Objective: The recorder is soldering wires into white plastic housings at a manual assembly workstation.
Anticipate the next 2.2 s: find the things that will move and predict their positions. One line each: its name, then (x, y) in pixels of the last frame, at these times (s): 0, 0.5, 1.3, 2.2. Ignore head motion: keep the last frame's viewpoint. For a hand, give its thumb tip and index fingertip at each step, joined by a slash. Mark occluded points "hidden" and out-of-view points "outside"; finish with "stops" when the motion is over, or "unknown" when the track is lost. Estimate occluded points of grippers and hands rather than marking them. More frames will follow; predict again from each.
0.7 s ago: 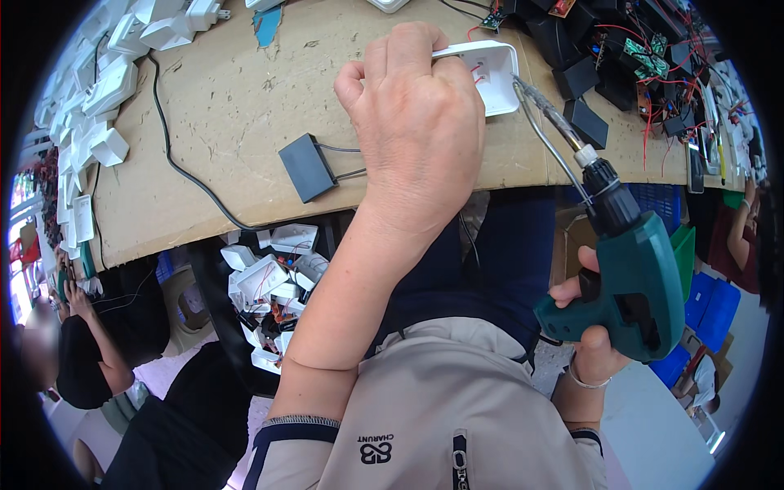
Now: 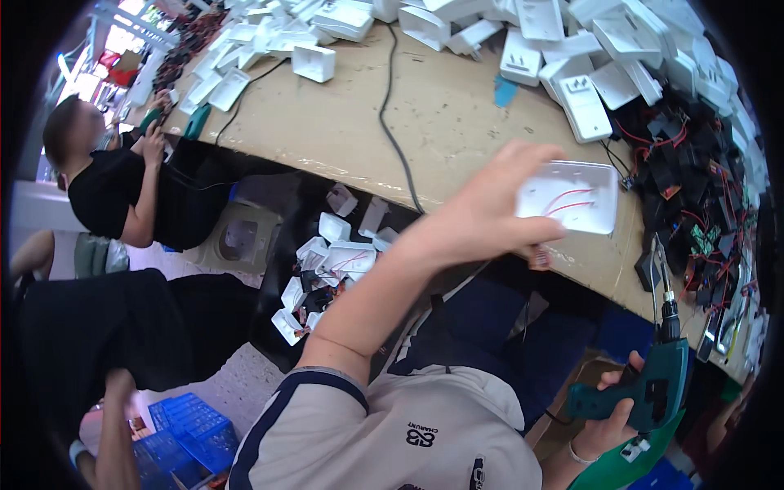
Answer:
green soldering gun: (655, 380) (654, 367) (650, 360) (656, 382)
empty white plastic housing: (314, 62) (314, 62) (320, 69) (589, 212)
left hand: (547, 230)/(555, 158) (314, 207)/(310, 181) (309, 70)/(298, 56) (635, 137)/(653, 136)
right hand: (629, 400)/(650, 358) (631, 391)/(647, 344) (626, 370)/(652, 340) (636, 399)/(655, 364)

